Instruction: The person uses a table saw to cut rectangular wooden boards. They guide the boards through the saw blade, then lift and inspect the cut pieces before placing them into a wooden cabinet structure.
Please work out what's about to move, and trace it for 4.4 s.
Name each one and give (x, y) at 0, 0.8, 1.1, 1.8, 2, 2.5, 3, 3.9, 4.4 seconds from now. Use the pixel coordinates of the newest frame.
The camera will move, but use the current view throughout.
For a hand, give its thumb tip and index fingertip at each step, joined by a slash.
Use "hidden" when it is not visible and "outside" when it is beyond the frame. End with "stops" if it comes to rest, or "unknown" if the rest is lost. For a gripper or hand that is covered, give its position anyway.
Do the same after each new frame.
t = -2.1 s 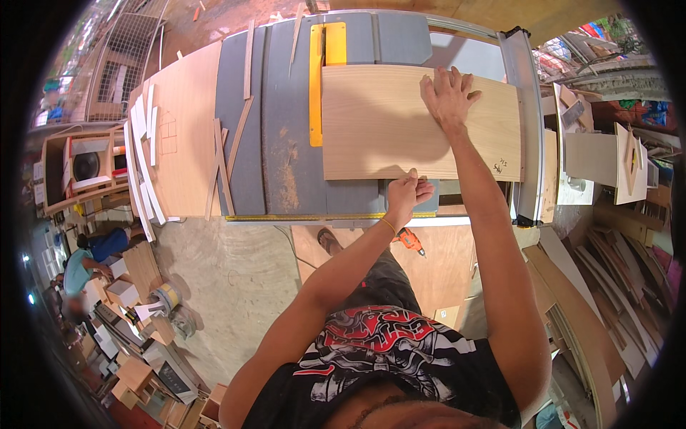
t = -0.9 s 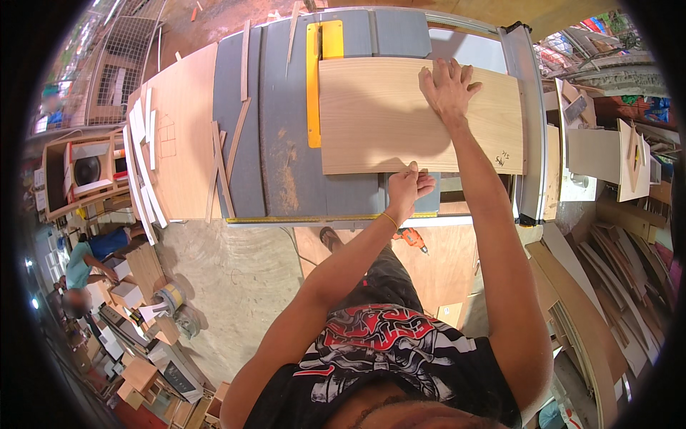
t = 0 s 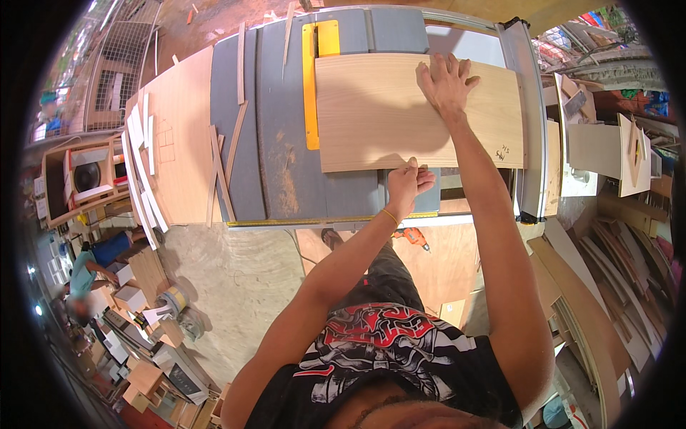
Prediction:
rectangular plywood board: (421, 112) (421, 108) (422, 106) (421, 104) (421, 103) (420, 100) (420, 99) (418, 93) (418, 91)
left hand: (414, 158)/(425, 170) (414, 155)/(425, 166) (414, 154)/(425, 165) (414, 152)/(425, 162) (414, 151)/(426, 162) (414, 148)/(425, 160) (414, 146)/(425, 158) (415, 142)/(426, 154) (415, 141)/(427, 152)
right hand: (424, 69)/(439, 55) (425, 67)/(438, 52) (425, 66)/(438, 51) (424, 64)/(438, 49) (424, 63)/(438, 49) (423, 62)/(437, 47) (422, 59)/(437, 44) stops

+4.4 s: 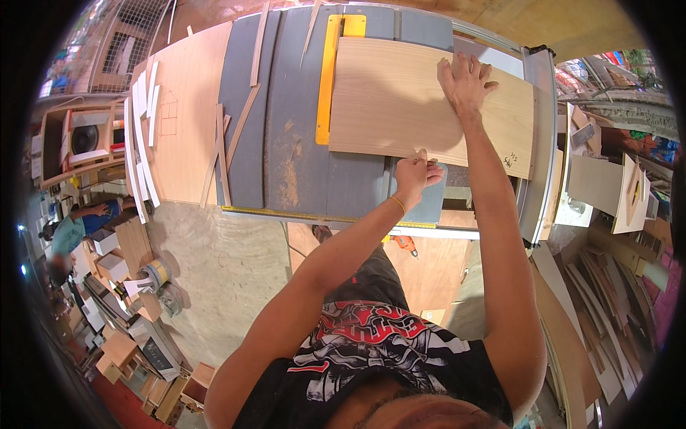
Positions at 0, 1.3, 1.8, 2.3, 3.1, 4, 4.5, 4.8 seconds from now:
rectangular plywood board: (434, 101) (430, 95) (431, 93) (425, 88) (424, 84) (424, 82) stops
left hand: (424, 150)/(433, 163) (425, 146)/(434, 159) (426, 142)/(436, 157) (427, 140)/(438, 155) (428, 139)/(439, 153) (429, 135)/(439, 148) stops

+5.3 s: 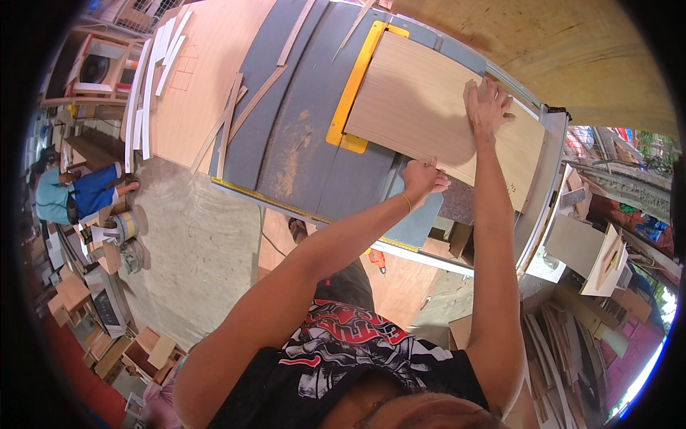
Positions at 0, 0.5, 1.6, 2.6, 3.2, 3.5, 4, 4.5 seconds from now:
left hand: (436, 159)/(441, 173) (436, 157)/(442, 172) (438, 155)/(443, 169) (439, 152)/(444, 165) (439, 150)/(444, 163) stops

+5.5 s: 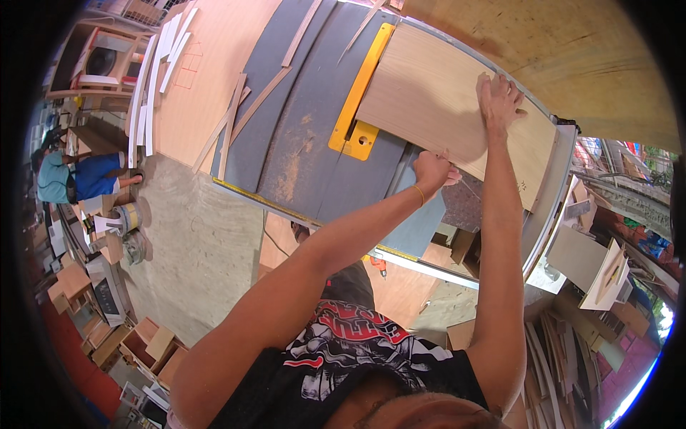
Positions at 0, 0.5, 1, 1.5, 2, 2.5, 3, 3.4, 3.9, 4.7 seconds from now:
rectangular plywood board: (460, 101) (459, 99) (460, 97) (461, 95) (461, 93) (462, 92) (463, 90) (472, 94) (481, 94) (485, 63)
left hand: (448, 149)/(452, 165) (449, 147)/(453, 163) (450, 145)/(454, 161) (451, 144)/(455, 159) (452, 143)/(456, 156) (451, 141)/(456, 155) (454, 136)/(458, 151) (457, 138)/(462, 147) (454, 123)/(457, 136) (465, 90)/(472, 105)

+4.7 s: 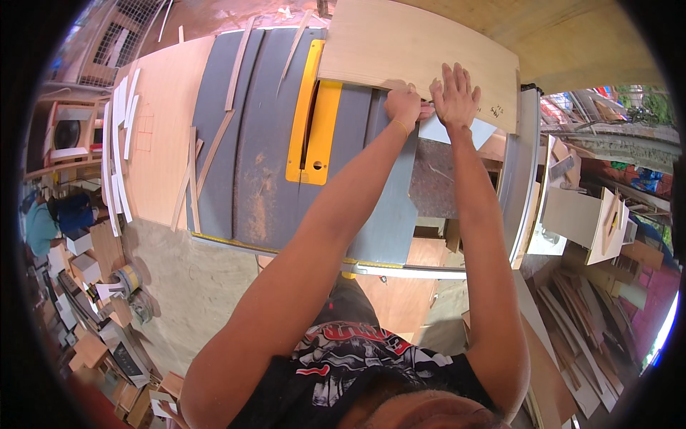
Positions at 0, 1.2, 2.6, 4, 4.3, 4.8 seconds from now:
rectangular plywood board: (426, 51) (428, 45) (368, 260) (391, 251) (392, 251) (396, 234)
left hand: (412, 85)/(422, 98) (396, 209)/(393, 193) (315, 289)/(322, 277) (347, 292)/(355, 289) (349, 290)/(359, 290) (359, 275)/(373, 284)

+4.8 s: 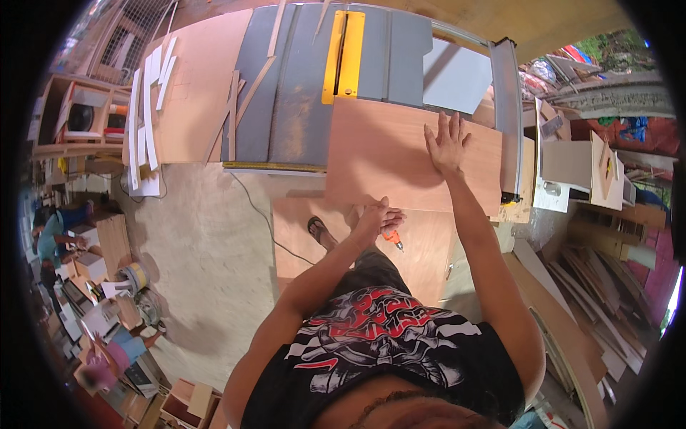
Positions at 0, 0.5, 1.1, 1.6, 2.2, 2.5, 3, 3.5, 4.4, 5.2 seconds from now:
rectangular plywood board: (415, 157) (416, 135) (418, 129) (417, 121) (416, 111) (418, 106) (418, 95) (423, 80) (424, 55) (422, 51)
left hand: (386, 197)/(399, 212) (388, 177)/(401, 193) (388, 166)/(402, 183) (389, 160)/(403, 177) (389, 149)/(404, 166) (389, 142)/(404, 157) (388, 133)/(402, 142) (387, 107)/(402, 122) (386, 76)/(398, 88) (408, 73)/(415, 86)

